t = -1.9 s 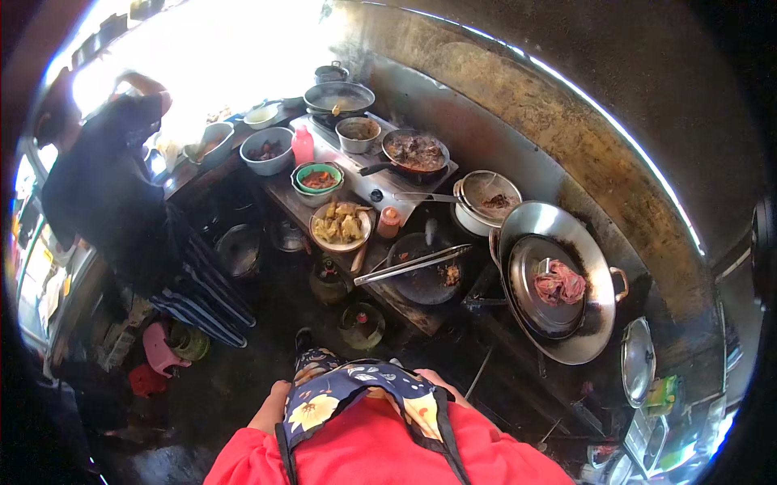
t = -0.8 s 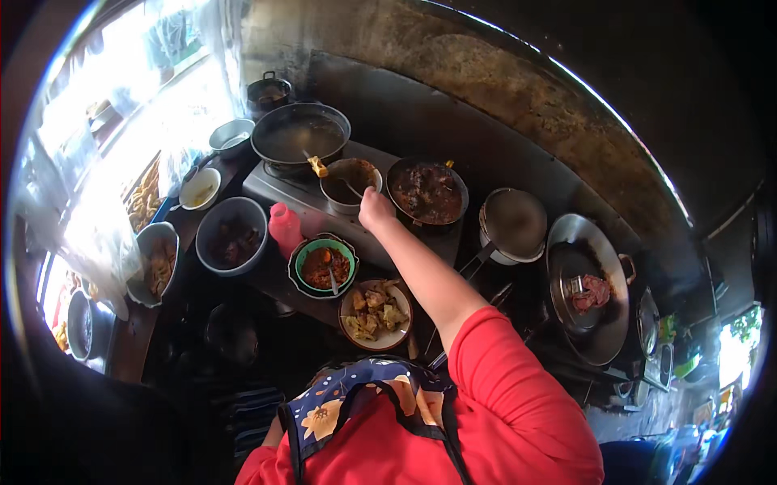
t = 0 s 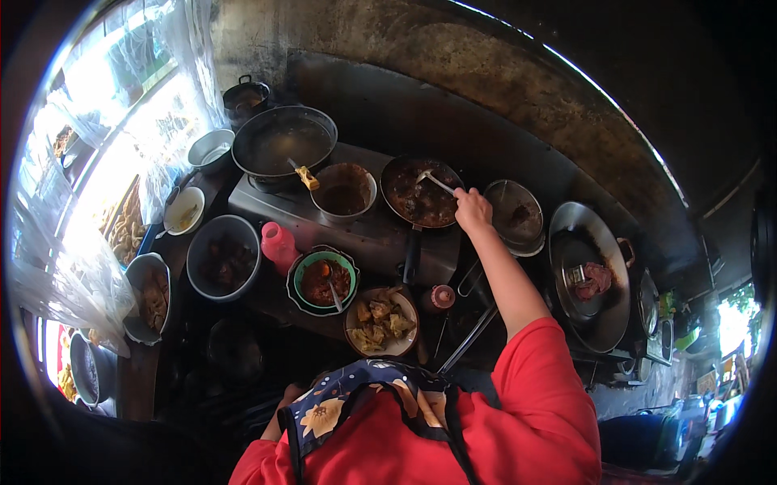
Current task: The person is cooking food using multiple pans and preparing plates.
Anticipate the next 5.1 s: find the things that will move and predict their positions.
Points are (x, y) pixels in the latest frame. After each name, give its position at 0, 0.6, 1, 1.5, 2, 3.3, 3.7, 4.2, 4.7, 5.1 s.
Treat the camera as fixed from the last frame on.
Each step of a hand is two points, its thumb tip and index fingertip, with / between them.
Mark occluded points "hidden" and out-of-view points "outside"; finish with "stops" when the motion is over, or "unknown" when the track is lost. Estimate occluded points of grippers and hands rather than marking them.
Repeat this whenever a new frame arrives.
metal ladle: (436, 182) (426, 170) (427, 176) (432, 175) (425, 188) (423, 189) (438, 178) (398, 170) (407, 191) (408, 170)
right hand: (462, 202)/(458, 195) (442, 187)/(439, 184) (447, 193)/(445, 192) (443, 193)/(445, 192) (442, 191)/(440, 195) (435, 196)/(437, 200) (449, 188)/(446, 189) (422, 199)/(420, 192) (432, 194)/(433, 199) (436, 183)/(430, 183)

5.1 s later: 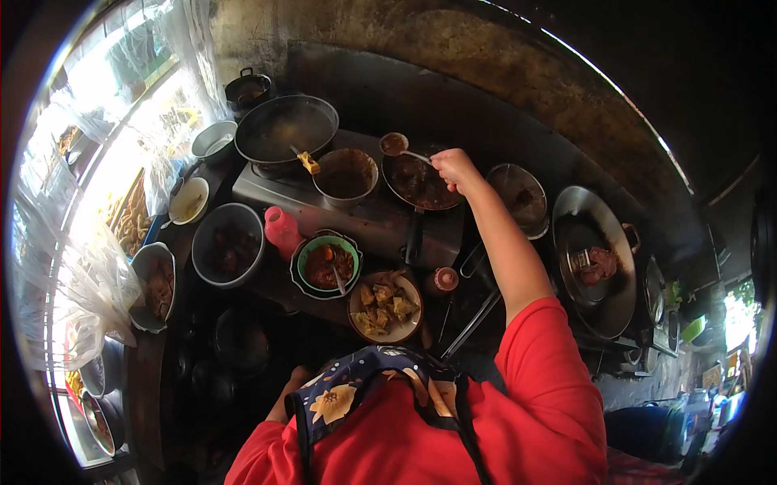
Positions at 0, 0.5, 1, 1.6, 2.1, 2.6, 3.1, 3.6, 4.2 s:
metal ladle: (410, 153) (432, 158) (419, 162) (420, 159) (410, 157) (424, 160) (424, 177) (416, 151) (415, 168)
right hand: (438, 165)/(432, 166) (448, 179)/(446, 177) (444, 169)/(440, 170) (446, 175)/(447, 175) (439, 171)/(436, 172) (443, 175)/(441, 171) (444, 181)/(441, 183) (436, 173)/(433, 168) (439, 175)/(436, 178)

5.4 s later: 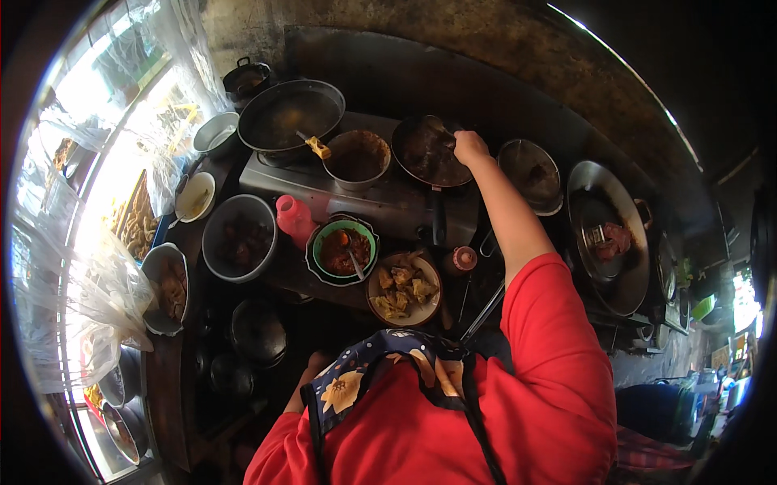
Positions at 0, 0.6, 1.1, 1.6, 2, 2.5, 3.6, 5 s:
metal ladle: (444, 133) (430, 142) (439, 134) (420, 152) (404, 141) (437, 132) (449, 129) (444, 154)
right hand: (462, 142)/(460, 141) (453, 151)/(450, 151) (452, 149)/(450, 147) (454, 153)/(450, 158) (439, 154)/(436, 148) (452, 149)/(450, 145) (464, 148)/(462, 139) (477, 175)/(466, 163)

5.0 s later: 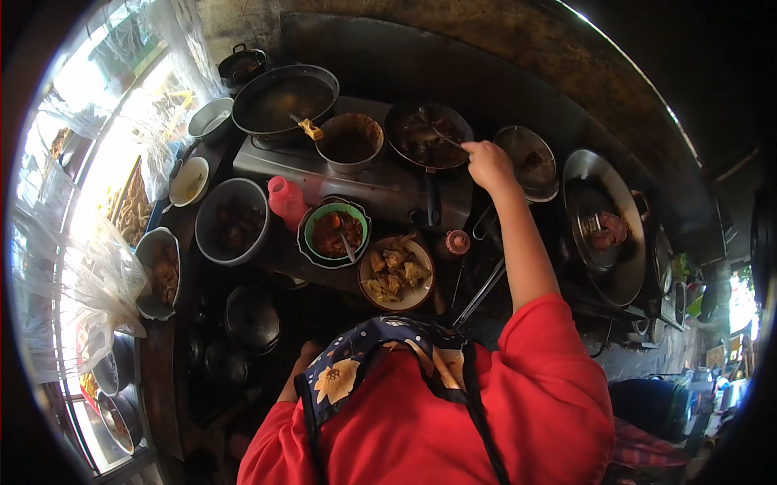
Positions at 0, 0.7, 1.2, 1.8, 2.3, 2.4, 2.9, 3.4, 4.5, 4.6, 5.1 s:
metal ladle: (443, 136) (461, 144) (468, 157) (460, 156) (432, 139) (430, 131) (431, 124) (472, 133) (384, 155) (384, 155) hidden
right hand: (476, 158)/(466, 147) (480, 165)/(475, 159) (492, 174)/(487, 168) (474, 147)/(474, 149) (467, 145)/(460, 145) (465, 142)/(458, 140) (457, 146)/(451, 133) (483, 147)/(480, 139) (419, 181)/(425, 158) (435, 231)/(435, 213) (447, 413)/(445, 409)

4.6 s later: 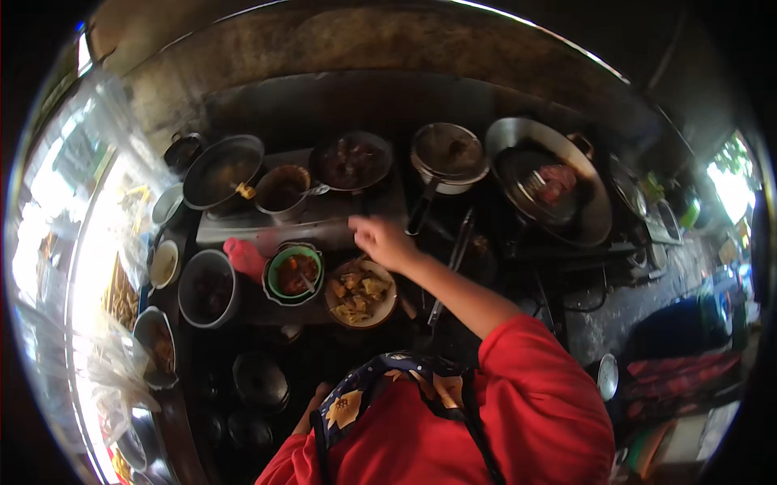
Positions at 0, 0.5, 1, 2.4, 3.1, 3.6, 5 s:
left hand: (338, 384)/(336, 384) (440, 384)/(446, 388) (487, 433)/(474, 431) (490, 420)/(472, 415) (477, 420)/(462, 417) stops
right hand: (366, 239)/(362, 225) (468, 411)/(466, 408) (473, 440)/(472, 440) (481, 442)/(480, 442) stops

